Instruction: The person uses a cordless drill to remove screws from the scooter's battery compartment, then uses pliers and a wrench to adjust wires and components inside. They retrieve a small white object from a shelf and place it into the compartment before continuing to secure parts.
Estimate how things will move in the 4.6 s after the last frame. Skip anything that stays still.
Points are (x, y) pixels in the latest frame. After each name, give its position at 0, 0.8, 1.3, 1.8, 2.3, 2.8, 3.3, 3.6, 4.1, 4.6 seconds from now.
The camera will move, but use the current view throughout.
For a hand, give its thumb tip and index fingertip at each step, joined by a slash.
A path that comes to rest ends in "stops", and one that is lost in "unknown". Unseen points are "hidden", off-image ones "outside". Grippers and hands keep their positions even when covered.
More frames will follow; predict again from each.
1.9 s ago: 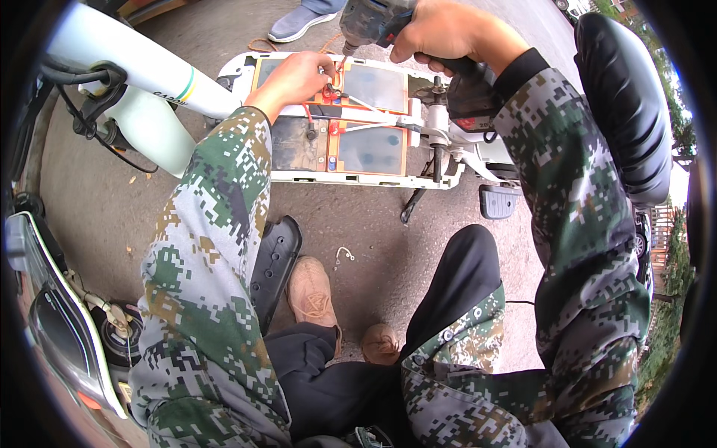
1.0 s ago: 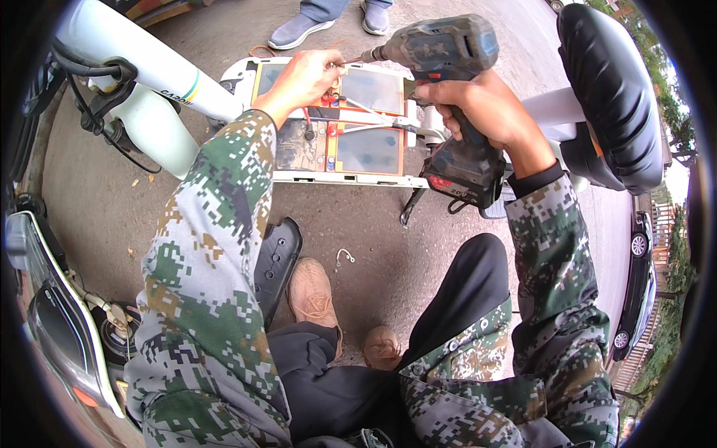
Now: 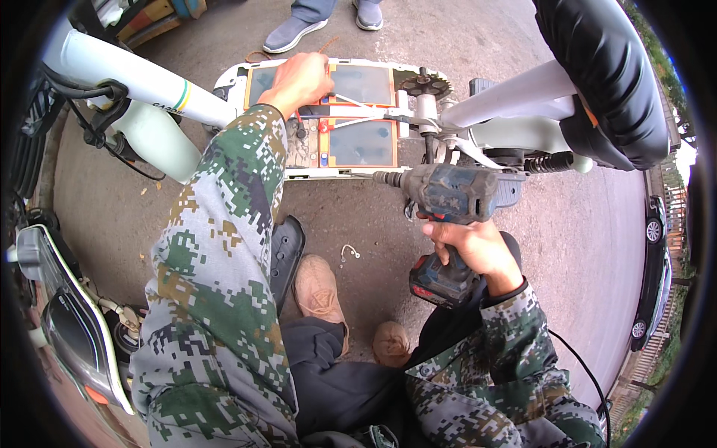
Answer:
cordless drill: (450, 213) (447, 226) (465, 183) (444, 167) (422, 129) (401, 103) (380, 58) (375, 52) (375, 54) (377, 59)
short red jumper wire: (278, 116) (278, 116) (278, 116) (304, 84) (290, 83) (281, 85) (281, 85) (284, 80) (283, 80) (289, 84)
left hand: (325, 80)/(319, 76) (345, 263)/(341, 250) (321, 114)/(313, 116) (292, 91)/(298, 79) (303, 110)/(310, 90) (303, 115)/(311, 95) stops
right hand: (428, 230)/(427, 214) (427, 242)/(425, 227) (444, 192)/(443, 180) (418, 177)/(421, 164) (396, 133)/(398, 127) (376, 113)/(382, 113) (381, 86)/(387, 71) (390, 86)/(391, 75) (372, 82)/(374, 66) (373, 96)/(393, 96)

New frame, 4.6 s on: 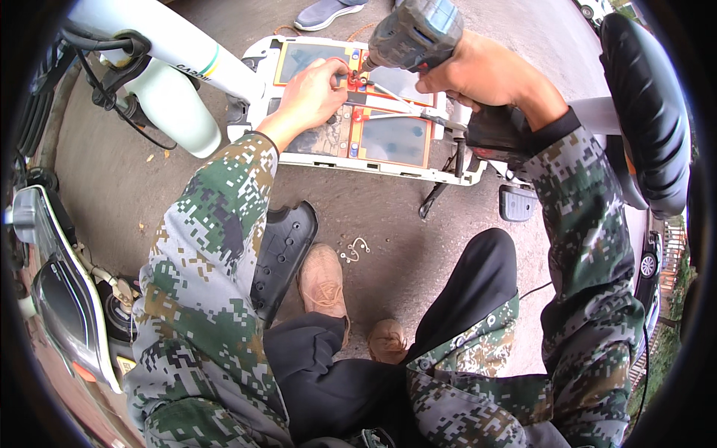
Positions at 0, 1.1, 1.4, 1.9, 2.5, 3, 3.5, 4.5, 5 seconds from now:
cordless drill: (435, 50) (483, 117) (510, 173) (470, 223) (422, 242) (413, 232) (410, 232) (406, 228) (392, 223)
short red jumper wire: (338, 59) (331, 78) (331, 78) (331, 78) (330, 69) (365, 209) (381, 234) stops
left hand: (341, 91)/(345, 72) (347, 88)/(347, 83) (350, 84)/(357, 85) (342, 239)/(345, 225) (314, 102)/(297, 105) (324, 244)/(310, 233) (336, 145)/(327, 137) (340, 111)/(341, 96) (343, 102)/(347, 69)
right hand: (425, 87)/(443, 91) (457, 128)/(459, 124) (507, 173)/(477, 163) (443, 237)/(442, 218) (398, 263)/(398, 236) (394, 251)/(400, 242) (393, 251)/(395, 236) (389, 247)/(389, 234) (393, 240)/(392, 217)

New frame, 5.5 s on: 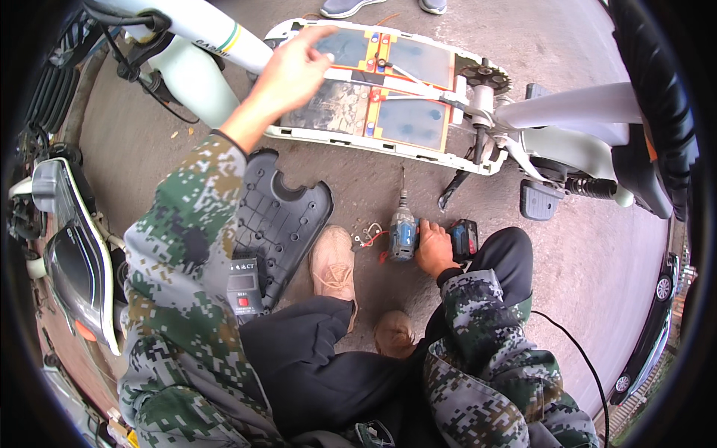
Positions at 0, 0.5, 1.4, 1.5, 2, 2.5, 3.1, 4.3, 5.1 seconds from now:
cordless drill: (412, 234) (402, 204) (382, 210) stops
small metal screw: hidden hidden hidden hidden (328, 161) (327, 165) (337, 129) (334, 112) (332, 112)
left hand: (328, 61)/(334, 34) (230, 152)/(238, 135) (262, 185)/(264, 170) (263, 185)/(265, 170) (317, 167)/(320, 174) (325, 160)/(324, 168) (317, 156)/(326, 169) (306, 158)/(314, 171) (303, 158)/(312, 171)
right hand: (420, 241)/(422, 223) (415, 220)/(418, 199) (338, 229)/(340, 226) (337, 226)/(339, 221) (341, 159)/(335, 152) (327, 175)/(325, 165) (341, 144)/(341, 141) (336, 116)/(348, 110) (333, 118)/(342, 113)

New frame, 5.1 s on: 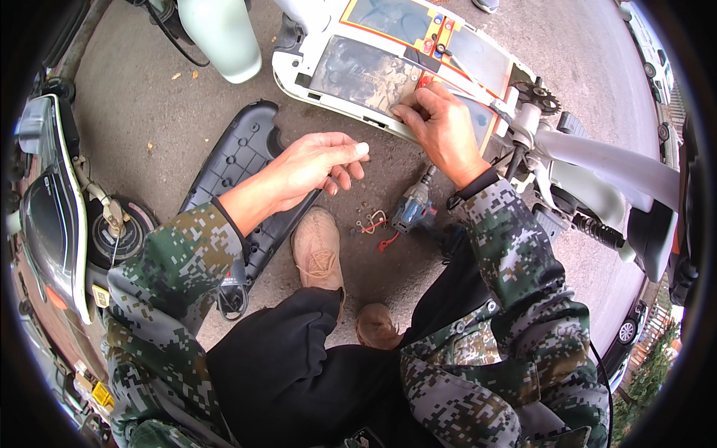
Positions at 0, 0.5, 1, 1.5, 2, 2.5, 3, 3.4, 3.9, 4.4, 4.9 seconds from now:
right hand: (400, 113)/(409, 110) (405, 116)/(408, 109) (405, 116)/(409, 108) (404, 116)/(409, 110) (403, 116)/(408, 108) (415, 111)/(421, 105) (434, 104)/(435, 98) (432, 109)/(434, 106) (418, 121)/(423, 110) (424, 123)/(430, 116) (423, 134)/(427, 126)

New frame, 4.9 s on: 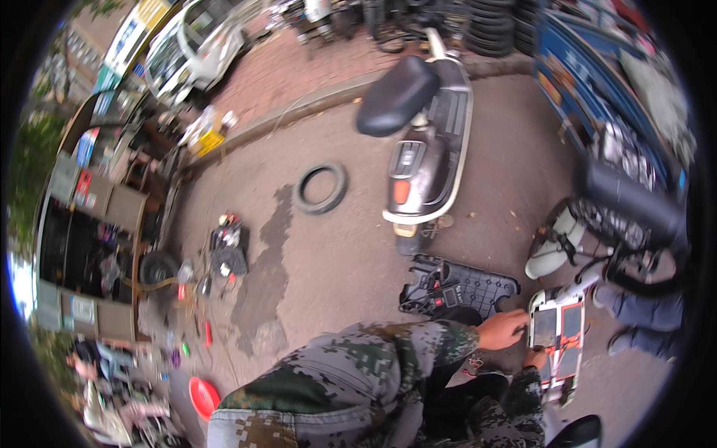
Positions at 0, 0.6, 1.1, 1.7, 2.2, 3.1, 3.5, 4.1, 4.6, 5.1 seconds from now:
yellow-handled pliers: hidden (224, 333) (224, 333) (224, 333) (224, 333) (192, 337) (216, 332) (372, 380) (436, 397) (460, 408)
left hand: (517, 330)/(524, 321) (211, 410)/(198, 395) outside (170, 411)/(172, 413) (203, 350)/(207, 348) (193, 341)/(206, 343) (218, 331)/(221, 334) (375, 380)/(389, 381) (440, 406)/(429, 408) (428, 417)/(438, 395)
right hand: (529, 347)/(533, 347) (399, 333)/(404, 328) (308, 331)/(321, 324) (240, 265)/(256, 251) (200, 313)/(207, 302) (194, 345)/(194, 340) (208, 348)/(206, 335) (340, 387)/(348, 380) (406, 409)/(416, 400) (422, 422)/(446, 402)

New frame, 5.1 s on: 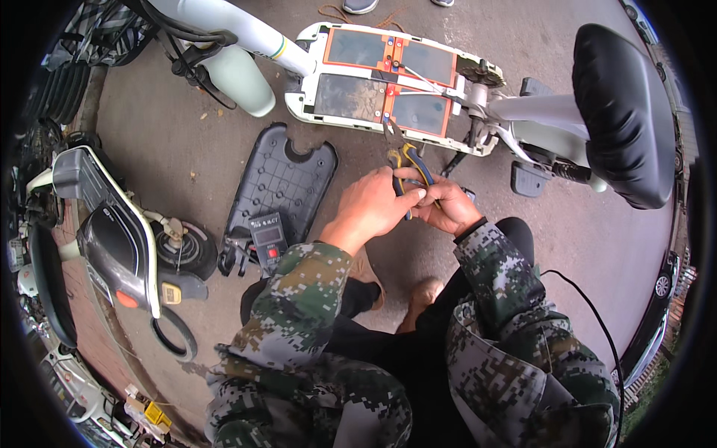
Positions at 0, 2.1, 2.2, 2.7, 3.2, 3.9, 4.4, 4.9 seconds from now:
yellow-handled pliers: (407, 157) (403, 123) (402, 123) (399, 128) (410, 133) (404, 136) (399, 135) (399, 140)
left hand: (416, 195)/(387, 186) (390, 123)/(415, 102) (389, 123)/(413, 103) (385, 112)/(399, 111) (402, 119)/(413, 113) (370, 133)/(384, 143) (344, 129)/(341, 86) (343, 140)/(341, 91)
right hand: (423, 201)/(396, 175) (399, 141)/(414, 83) (396, 147)/(413, 83) (401, 138)/(401, 101) (415, 144)/(423, 108) (408, 149)/(415, 118) (388, 142)/(395, 113) (399, 147)/(406, 118)

